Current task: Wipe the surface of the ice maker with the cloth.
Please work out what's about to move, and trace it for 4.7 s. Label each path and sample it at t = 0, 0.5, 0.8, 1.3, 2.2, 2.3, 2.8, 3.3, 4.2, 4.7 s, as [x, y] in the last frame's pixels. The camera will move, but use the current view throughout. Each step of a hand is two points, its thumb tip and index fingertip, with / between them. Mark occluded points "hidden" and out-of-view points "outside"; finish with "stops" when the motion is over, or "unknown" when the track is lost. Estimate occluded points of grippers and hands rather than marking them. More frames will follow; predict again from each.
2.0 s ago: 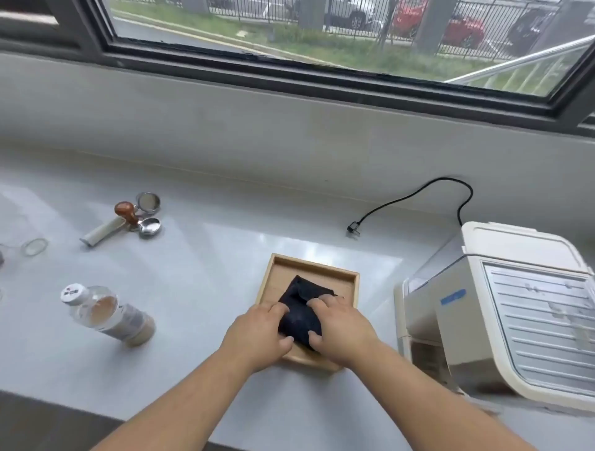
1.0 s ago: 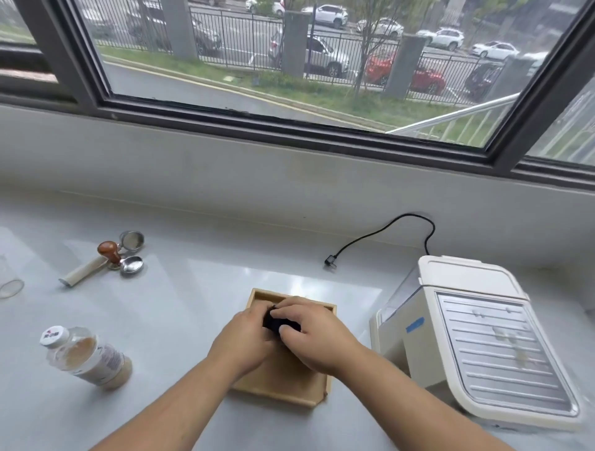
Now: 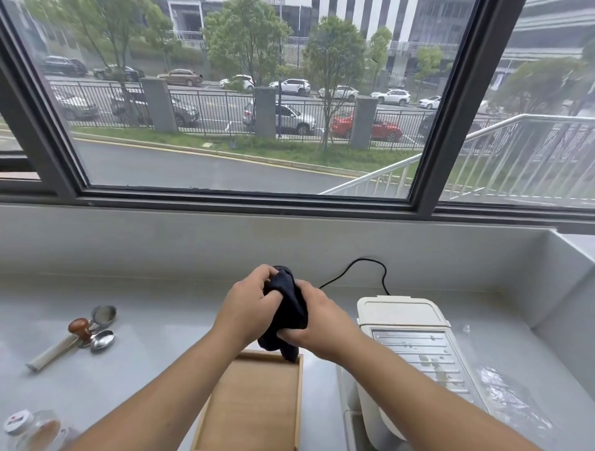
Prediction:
dark navy cloth: [284, 312] [353, 277] [394, 288] [403, 314] [422, 343] [424, 351] [448, 389] [413, 321] [411, 330] [419, 373]
left hand: [270, 296]/[282, 284] [348, 284]/[345, 270] [386, 310]/[376, 277] [416, 310]/[395, 292] [418, 319]/[397, 298] [417, 319]/[396, 298] [417, 316]/[394, 298] [392, 309]/[388, 300] [410, 317]/[402, 315] [402, 322]/[399, 318]
right hand: [281, 333]/[287, 285] [365, 292]/[357, 267] [414, 296]/[400, 258] [408, 317]/[395, 293] [426, 375]/[404, 335] [430, 385]/[408, 344] [470, 416]/[438, 372] [422, 337]/[407, 306] [408, 361]/[387, 327] [432, 406]/[402, 367]

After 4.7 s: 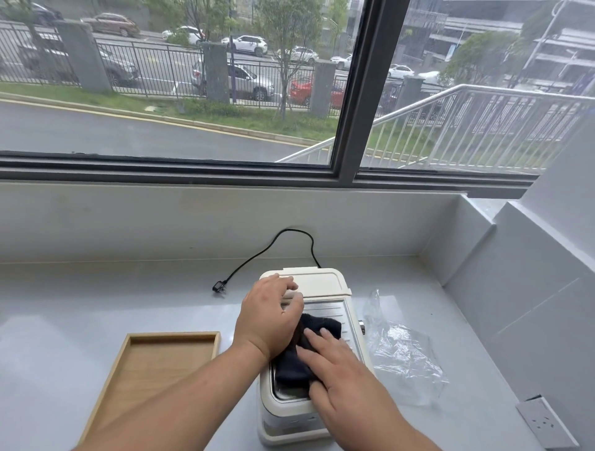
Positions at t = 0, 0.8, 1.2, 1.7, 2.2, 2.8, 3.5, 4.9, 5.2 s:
dark navy cloth: [305, 346] [318, 300] [303, 278] [302, 301] [307, 332] [325, 350] [321, 308] [337, 285] [289, 279]
left hand: [296, 295]/[297, 290] [296, 284]/[297, 284] [295, 281]/[288, 273] [299, 290]/[294, 278] [300, 292]/[300, 286] [302, 288]/[297, 288] [317, 302]/[302, 283] [323, 312]/[305, 279] [289, 292]/[283, 266]
right hand: [313, 378]/[290, 341] [327, 313]/[311, 287] [304, 289]/[292, 270] [294, 331]/[277, 301] [307, 361]/[285, 330] [342, 362]/[314, 337] [329, 291]/[312, 290] [354, 285]/[350, 285] [299, 284]/[297, 284]

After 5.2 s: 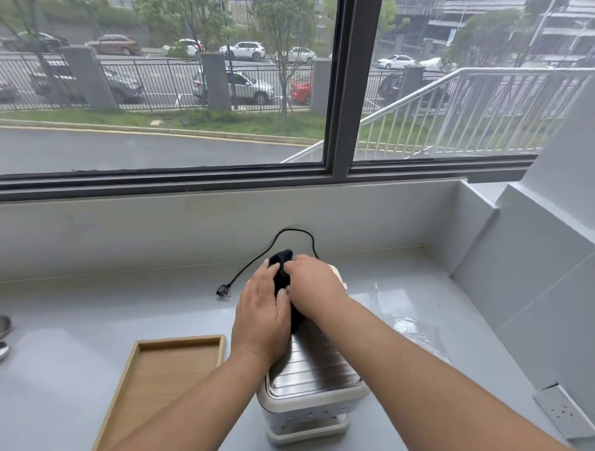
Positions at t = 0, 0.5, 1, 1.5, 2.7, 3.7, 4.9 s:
dark navy cloth: [283, 277] [265, 283] [257, 297] [248, 324] [261, 407] [325, 428] [358, 383]
left hand: [282, 290]/[276, 264] [262, 280]/[250, 279] [240, 296]/[243, 297] [238, 336]/[244, 323] [256, 400]/[255, 393] outside [386, 327]/[384, 310]
right hand: [293, 282]/[292, 282] [302, 301]/[297, 284] [303, 299]/[298, 282] [305, 300]/[298, 283] [281, 316]/[284, 278] [366, 437]/[357, 418] [364, 388]/[357, 379]

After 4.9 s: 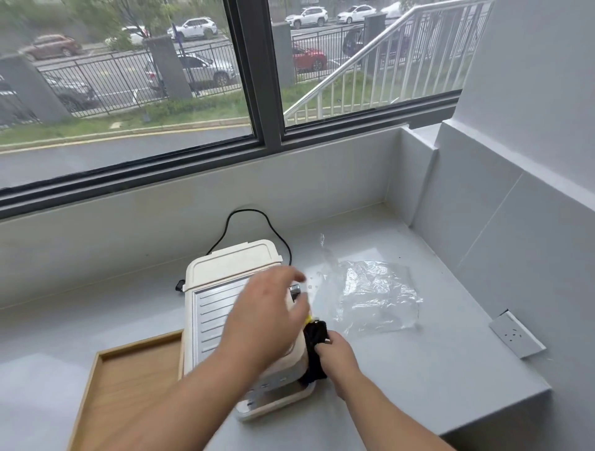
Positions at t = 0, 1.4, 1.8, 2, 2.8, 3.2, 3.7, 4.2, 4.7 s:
dark navy cloth: [314, 349] [299, 283] [286, 266] [275, 245] [232, 280] [203, 284] [168, 248] [120, 243] [76, 267]
left hand: [305, 293]/[305, 276] [263, 289]/[247, 261] [262, 289]/[246, 262] [262, 288]/[247, 262] [238, 298]/[223, 288] [203, 286]/[194, 262] [128, 238]/[147, 244] [32, 197]/[56, 195] [11, 194]/[34, 209]
right hand: [320, 352]/[313, 345] [295, 272]/[287, 271] [280, 251]/[270, 246] [266, 261]/[255, 261] [230, 289]/[214, 289] [182, 275]/[160, 278] [153, 184]/[124, 183] [111, 162]/[102, 172] [79, 201]/[93, 237]

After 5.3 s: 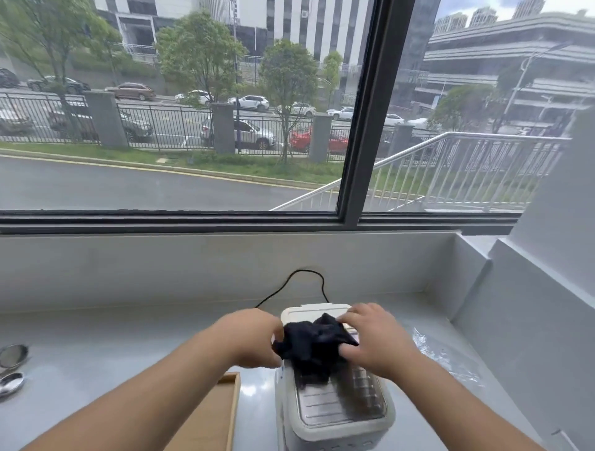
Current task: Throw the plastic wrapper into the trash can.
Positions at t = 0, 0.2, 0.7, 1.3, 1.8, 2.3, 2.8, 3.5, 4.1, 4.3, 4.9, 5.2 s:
clear plastic wrapper: [442, 361] [442, 361] [442, 361] [442, 361] [442, 361] [442, 361] [443, 356] [547, 414] outside outside outside outside
left hand: [281, 356]/[281, 341] [323, 319]/[321, 307] [399, 336]/[391, 301] [443, 365]/[434, 331] [441, 377]/[433, 347] [437, 377]/[429, 348] [444, 380]/[438, 340] [519, 392]/[524, 379] outside outside outside outside
right hand: [343, 348]/[333, 324] [356, 335]/[351, 325] [410, 343]/[411, 320] [459, 375]/[461, 346] [453, 392]/[456, 358] [458, 398]/[447, 372] [484, 374]/[480, 374] [554, 398]/[516, 391] outside outside outside outside

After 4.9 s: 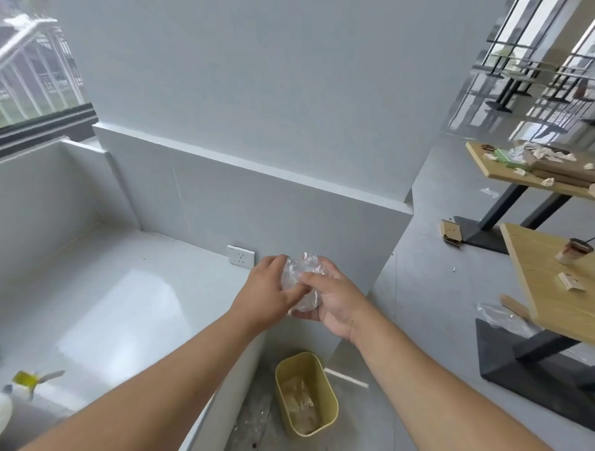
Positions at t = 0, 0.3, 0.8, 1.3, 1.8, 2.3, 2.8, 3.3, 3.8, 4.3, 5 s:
clear plastic wrapper: [303, 283] [302, 298] [299, 330] [291, 360] [290, 380] [291, 384] [302, 371] [293, 370] [290, 365] [290, 365] hidden
left hand: [308, 281]/[297, 270] [302, 312]/[281, 279] [264, 325]/[251, 298] [258, 330]/[247, 305] [258, 330]/[246, 307] [258, 331]/[246, 306] [257, 330]/[246, 306] [256, 330]/[246, 306] [258, 328]/[246, 305] [255, 313]/[238, 290] [158, 295]/[132, 264]
right hand: [295, 274]/[298, 259] [308, 300]/[300, 275] [291, 344]/[292, 337] [286, 373]/[286, 360] [291, 383]/[292, 365] [300, 379]/[304, 361] [320, 364]/[314, 355] [283, 393]/[288, 374] [284, 375]/[293, 356] [273, 326]/[279, 299] [171, 286]/[178, 248]

